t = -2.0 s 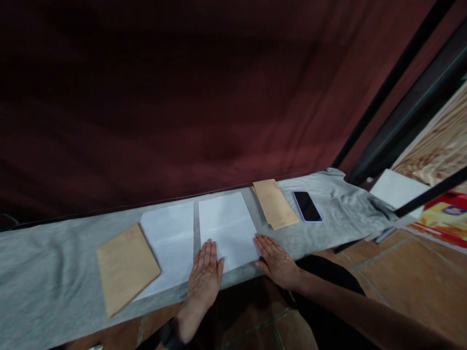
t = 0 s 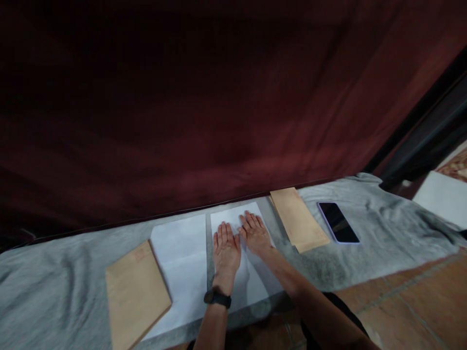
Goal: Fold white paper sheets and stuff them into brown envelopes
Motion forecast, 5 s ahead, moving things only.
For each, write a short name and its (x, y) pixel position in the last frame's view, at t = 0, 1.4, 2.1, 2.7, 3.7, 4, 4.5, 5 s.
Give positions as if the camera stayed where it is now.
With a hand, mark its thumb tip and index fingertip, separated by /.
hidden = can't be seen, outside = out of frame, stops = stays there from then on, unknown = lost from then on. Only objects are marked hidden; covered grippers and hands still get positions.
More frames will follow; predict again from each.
white paper sheet: (242, 248) (242, 248) (242, 244) (240, 238) (246, 244) stops
left hand: (234, 237)/(227, 225) (232, 309)/(252, 275) (217, 269)/(218, 264) (218, 256)/(213, 247) (224, 257)/(222, 242) (225, 259)/(222, 245) (250, 250)/(244, 234) (241, 249)/(232, 234)
right hand: (241, 229)/(241, 217) (261, 246)/(254, 232) (275, 255)/(259, 252) (265, 241)/(263, 240) (251, 253)/(246, 238) (246, 255)/(243, 240) (252, 252)/(244, 238) (257, 248)/(255, 232)

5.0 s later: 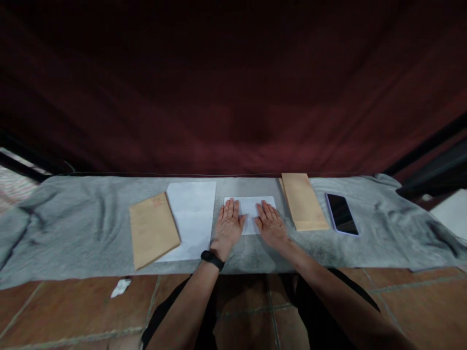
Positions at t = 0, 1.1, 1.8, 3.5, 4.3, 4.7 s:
right hand: (258, 219)/(259, 206) (249, 208)/(251, 197) (261, 215)/(266, 201) (252, 233)/(247, 218) (268, 219)/(252, 214) (266, 232)/(247, 226)

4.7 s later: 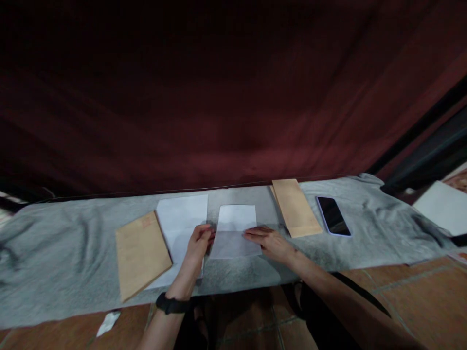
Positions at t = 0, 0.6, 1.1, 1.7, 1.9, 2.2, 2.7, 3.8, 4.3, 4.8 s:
white paper sheet: (236, 232) (236, 233) (238, 232) (241, 226) (240, 226) (239, 225) stops
left hand: (213, 231)/(211, 228) (250, 236)/(252, 224) (225, 226)/(223, 215) (227, 240)/(228, 241) (227, 240)/(228, 240) (225, 236)/(226, 238) (226, 235)/(226, 236) (224, 231)/(220, 221) (223, 231)/(222, 219) (239, 229)/(237, 215)
right hand: (262, 242)/(242, 238) (252, 268)/(238, 256) (255, 263)/(243, 252) (257, 232)/(255, 236) (257, 229)/(256, 232) (257, 226)/(256, 216) (263, 224)/(260, 211) (247, 246)/(250, 226) (252, 238)/(252, 220) (246, 231)/(243, 218)

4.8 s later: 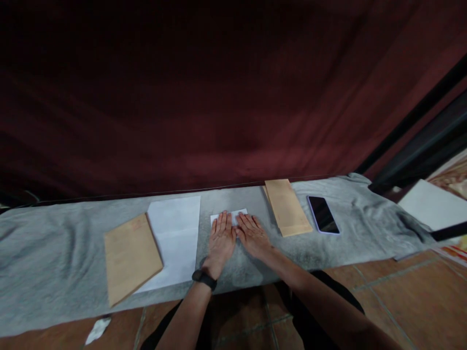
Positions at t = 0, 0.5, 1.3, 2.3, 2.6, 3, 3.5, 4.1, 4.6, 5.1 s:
white paper sheet: (231, 223) (231, 223) (233, 216) (231, 228) (230, 228) (226, 234) stops
left hand: (231, 230)/(230, 216) (222, 231)/(213, 219) (231, 224)/(225, 213) (219, 233)/(217, 227) (215, 233)/(217, 230) (214, 235)/(212, 231) (235, 232)/(227, 219) (224, 232)/(214, 221) (223, 232)/(214, 220) (219, 235)/(212, 223)
right hand: (238, 231)/(236, 218) (247, 225)/(247, 214) (248, 212)/(248, 215) (234, 238)/(234, 223) (244, 229)/(245, 215) (249, 228)/(249, 213) (238, 237)/(233, 224) (247, 232)/(246, 218) (239, 235)/(235, 220) (242, 233)/(241, 218)

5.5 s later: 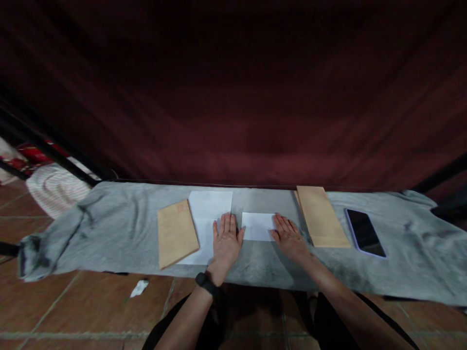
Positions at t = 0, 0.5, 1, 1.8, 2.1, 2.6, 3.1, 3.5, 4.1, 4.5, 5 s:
brown envelope: (177, 232) (175, 233) (191, 214) (243, 210) (256, 209) (250, 231) (252, 231) (253, 233) (239, 220) (229, 228) (221, 226)
left hand: (240, 229)/(233, 216) (180, 235)/(155, 230) (184, 221)/(182, 219) (243, 220)/(241, 219) (254, 230)/(251, 235) (254, 249)/(255, 216) (254, 247)/(256, 215) (255, 254)/(257, 219) (243, 235)/(258, 218) (231, 237)/(244, 215) (233, 239)/(243, 218)
right hand: (273, 232)/(273, 218) (272, 233)/(273, 217) (264, 230)/(262, 217) unknown

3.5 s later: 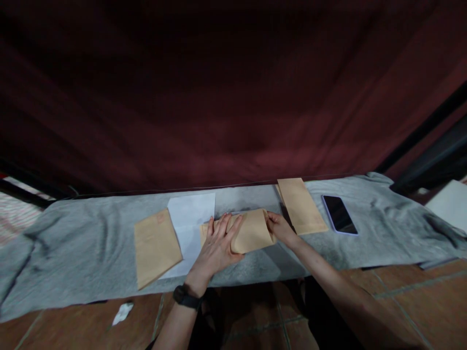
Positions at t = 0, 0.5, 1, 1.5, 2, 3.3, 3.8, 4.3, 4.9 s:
brown envelope: (238, 233) (222, 222) (213, 232) (205, 232) (210, 242) (219, 245) (220, 247) (216, 245) (195, 239)
left hand: (242, 254)/(241, 218) (228, 237)/(241, 217) (217, 240)/(227, 216) (219, 242)/(227, 219) (226, 252)/(231, 222) (234, 257)/(237, 223) (233, 264)/(240, 228) (228, 256)/(230, 222) (207, 246)/(200, 214)
right hand: (260, 218)/(260, 223) (250, 225)/(248, 222) (237, 236)/(234, 230) (228, 235)/(227, 228) (242, 235)/(235, 228) (236, 238)/(232, 236) unknown

